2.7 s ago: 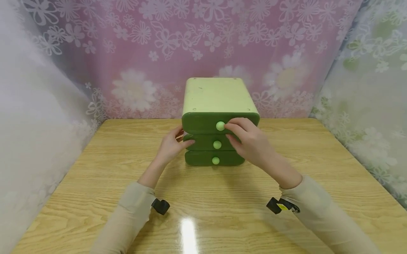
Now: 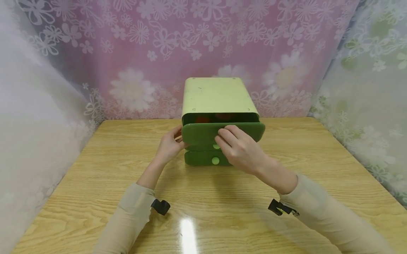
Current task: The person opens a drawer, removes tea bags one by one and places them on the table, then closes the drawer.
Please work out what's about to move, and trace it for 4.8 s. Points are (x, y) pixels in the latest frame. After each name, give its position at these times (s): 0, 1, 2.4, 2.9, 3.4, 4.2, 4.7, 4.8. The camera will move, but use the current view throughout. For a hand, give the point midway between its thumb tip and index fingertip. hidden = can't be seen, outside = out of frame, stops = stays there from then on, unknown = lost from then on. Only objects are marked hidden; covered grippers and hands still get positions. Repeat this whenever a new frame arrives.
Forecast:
green plastic drawer with round knob: (223, 133) (226, 148) (228, 164) (227, 168) stops
red and black tea bag: (225, 117) (225, 117) (225, 117) (225, 117) (225, 117) (225, 117) (228, 137) (227, 137)
right hand: (221, 137) (225, 155) (229, 175) (227, 182) (228, 186) (245, 145) (231, 137) (230, 137)

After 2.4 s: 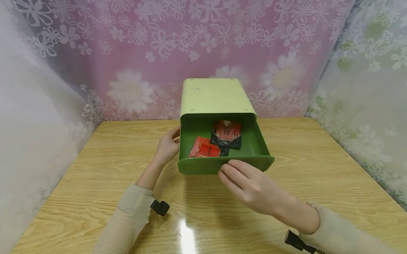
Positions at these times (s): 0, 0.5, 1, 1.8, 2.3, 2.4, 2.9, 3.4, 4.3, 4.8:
red and black tea bag: (227, 134) (227, 134) (227, 134) (227, 134) (225, 137) (225, 137) (226, 140) (229, 142) (234, 141) (242, 129)
right hand: (227, 174) (225, 181) (226, 185) (242, 144) (229, 137) (228, 137) (226, 137) (226, 137) (236, 129) (250, 119)

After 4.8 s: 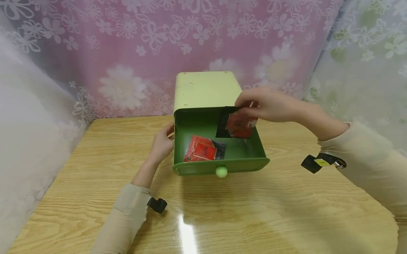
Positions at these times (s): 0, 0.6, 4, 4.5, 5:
red and black tea bag: (237, 123) (284, 113) hidden hidden hidden
right hand: (244, 113) (290, 101) unknown

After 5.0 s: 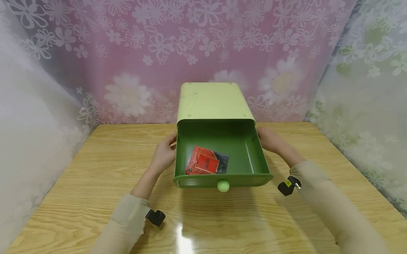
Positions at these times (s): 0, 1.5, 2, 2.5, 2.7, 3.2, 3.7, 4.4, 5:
red and black tea bag: (207, 162) (207, 162) (207, 162) (206, 162) (206, 162) (210, 162) (217, 160) (229, 145) (271, 111)
right hand: (256, 138) (228, 125) (208, 144) (207, 157) (207, 159) (211, 157) (221, 149) (243, 136) (284, 103)

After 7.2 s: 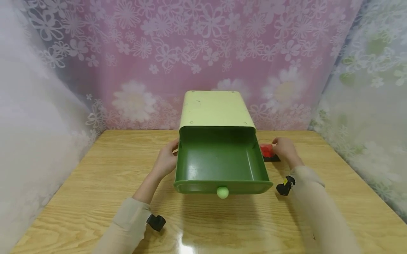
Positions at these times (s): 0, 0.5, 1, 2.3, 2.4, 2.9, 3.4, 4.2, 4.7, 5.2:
right hand: (276, 146) (264, 154) (264, 148) (262, 152) (262, 151) (276, 143) (271, 142) (230, 194) (222, 213) (224, 205)

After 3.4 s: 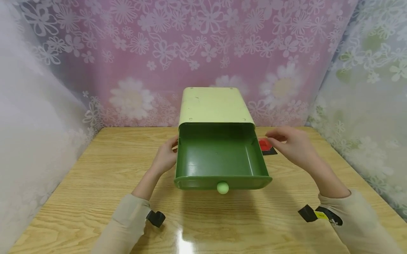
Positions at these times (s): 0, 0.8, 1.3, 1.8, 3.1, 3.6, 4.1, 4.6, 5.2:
green plastic drawer with round knob: (223, 182) (223, 182) (223, 182) (223, 182) (223, 182) (224, 177) (223, 172) (223, 168) (222, 163)
right hand: (270, 138) (230, 190) (222, 209) (224, 201) (224, 188) (225, 183) (224, 178) (224, 174) (223, 169)

